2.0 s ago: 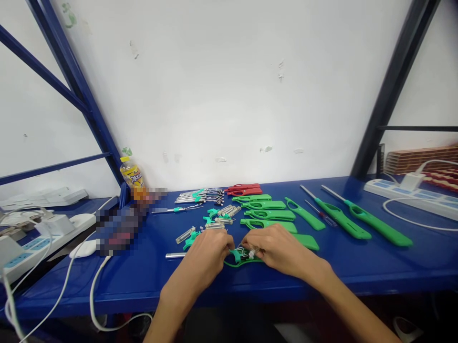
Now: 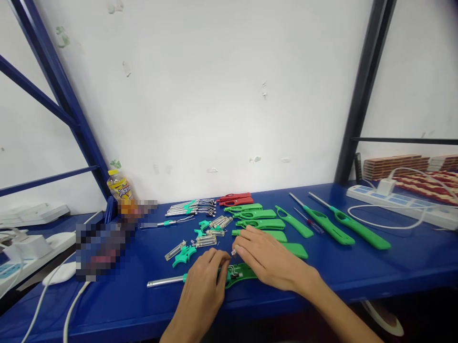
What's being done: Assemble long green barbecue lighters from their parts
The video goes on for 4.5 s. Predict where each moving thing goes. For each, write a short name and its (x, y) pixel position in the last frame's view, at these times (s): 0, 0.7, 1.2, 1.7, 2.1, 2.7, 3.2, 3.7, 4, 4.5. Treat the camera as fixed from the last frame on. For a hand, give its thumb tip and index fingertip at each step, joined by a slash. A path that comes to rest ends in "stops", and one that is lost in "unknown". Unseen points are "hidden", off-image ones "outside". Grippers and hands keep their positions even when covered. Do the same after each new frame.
clear lighter fuel tank: (235, 252) (240, 251) (239, 256) (238, 255) (237, 257) (237, 258) (243, 254) (242, 256) stops
right hand: (237, 250)/(237, 259) (240, 253)/(232, 250) (239, 260)/(231, 255) (238, 259)/(230, 257) (238, 262)/(231, 260) (237, 262)/(231, 263) (239, 261)/(231, 252) (241, 265)/(242, 264) stops

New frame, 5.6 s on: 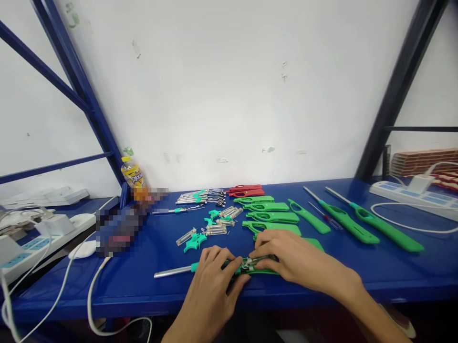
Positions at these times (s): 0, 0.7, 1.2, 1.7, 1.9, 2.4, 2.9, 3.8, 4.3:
left hand: (245, 273)/(247, 264) (210, 268)/(220, 259) (207, 262)/(217, 273) (198, 272)/(220, 261) (201, 267)/(219, 266) (215, 269)/(226, 260) (212, 270)/(225, 260) (230, 235)/(235, 239) (239, 252)/(247, 259)
right hand: (256, 266)/(252, 267) (251, 272)/(246, 253) (255, 273)/(251, 265) (254, 275)/(251, 265) (254, 275)/(250, 264) (252, 275)/(247, 262) (294, 216)/(288, 212) (314, 219)/(303, 211) (310, 217)/(304, 210)

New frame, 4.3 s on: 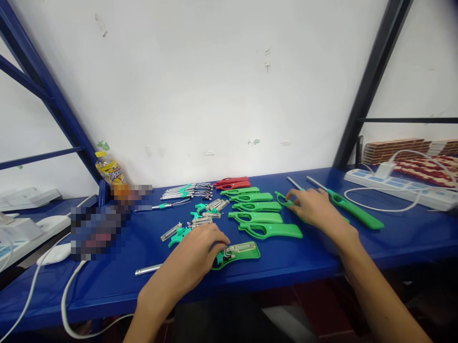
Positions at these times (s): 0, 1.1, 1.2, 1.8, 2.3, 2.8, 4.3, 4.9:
left hand: (223, 242)/(231, 248) (226, 243)/(233, 255) (225, 242)/(233, 255) (219, 244)/(227, 250) (217, 261)/(228, 250) (217, 265)/(224, 252) (213, 267)/(222, 254) (211, 266)/(220, 255)
right hand: (292, 205)/(287, 199) (292, 206)/(287, 202) (292, 206)/(287, 201) (292, 205)/(287, 202) (240, 252)/(235, 254) (235, 253)/(231, 256) (237, 252)/(230, 252) (239, 250)/(237, 256)

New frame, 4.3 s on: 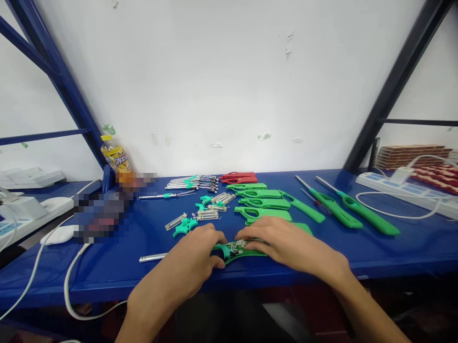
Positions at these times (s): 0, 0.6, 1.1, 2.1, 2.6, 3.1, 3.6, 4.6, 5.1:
left hand: (219, 260)/(228, 247) (217, 259)/(225, 248) (212, 258)/(226, 253) (214, 256)/(228, 252) (216, 257)/(229, 253) (220, 259)/(233, 246) (205, 243)/(217, 241) (228, 242)/(240, 256) (230, 243)/(240, 257)
right hand: (245, 246)/(238, 246) (247, 245)/(245, 251) (246, 244)/(243, 245) (248, 245)/(244, 250) (248, 245)/(243, 251) (248, 245)/(242, 248) (302, 197)/(300, 196) (299, 208)/(301, 208) (300, 203)/(309, 208)

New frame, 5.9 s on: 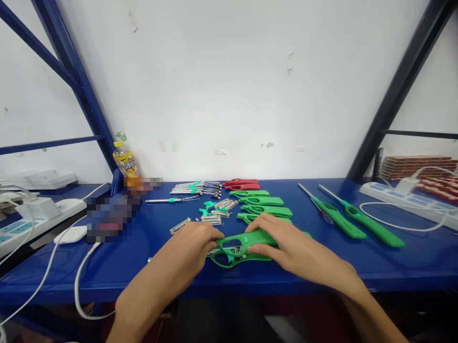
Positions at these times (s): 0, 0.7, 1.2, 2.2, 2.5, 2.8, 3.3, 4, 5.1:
green lighter body with metal nozzle: (230, 257) (228, 259) (230, 259) (237, 231) (242, 224) (245, 220) (255, 224) (252, 227) (273, 229)
green lighter shell cover half: (247, 240) (238, 253) (240, 255) (250, 228) (253, 221) (257, 219) (267, 225) (259, 229) (288, 226)
left hand: (213, 240)/(224, 241) (202, 252)/(216, 255) (202, 252)/(217, 255) (215, 232)/(224, 226) (212, 229)/(220, 208) (213, 221)/(218, 218) (214, 215)/(230, 222) (214, 218)/(237, 220) (234, 219)/(239, 229)
right hand: (249, 247)/(249, 240) (239, 265)/(236, 250) (243, 263)/(238, 250) (247, 235)/(247, 228) (252, 227)/(250, 221) (256, 221)/(253, 220) (259, 211)/(253, 218) (256, 213)/(255, 230) (278, 226)/(266, 219)

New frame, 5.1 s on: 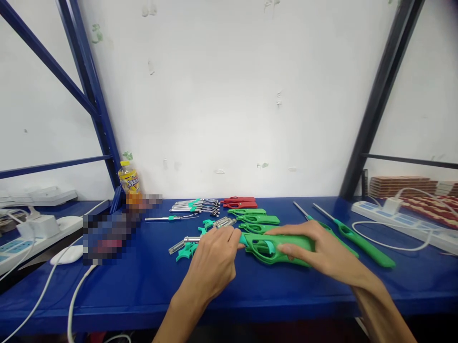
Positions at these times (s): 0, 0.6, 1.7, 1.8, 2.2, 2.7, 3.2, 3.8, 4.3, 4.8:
green lighter body with metal nozzle: (268, 248) (270, 250) (255, 244) (259, 239) (262, 225) (263, 226) (245, 262) (208, 245) (208, 251) (216, 256)
green lighter shell cover half: (280, 245) (282, 248) (270, 246) (274, 242) (273, 229) (275, 230) (269, 263) (223, 240) (223, 239) (230, 249)
left hand: (233, 239)/(238, 249) (236, 243)/(241, 251) (214, 231)/(221, 215) (206, 230)/(212, 215) (176, 244)/(181, 234) (177, 259)/(181, 234) (236, 296)/(247, 243) (210, 245)/(217, 242) (222, 259)/(213, 235) (203, 257)/(219, 256)
right hand: (272, 245)/(262, 238) (274, 240)/(267, 243) (277, 270)/(259, 243) (279, 267)/(265, 244) (281, 250)/(286, 243) (280, 248)/(287, 242) (271, 279)/(266, 280) (306, 223)/(312, 227) (309, 230)/(315, 233) (311, 224)/(317, 227)

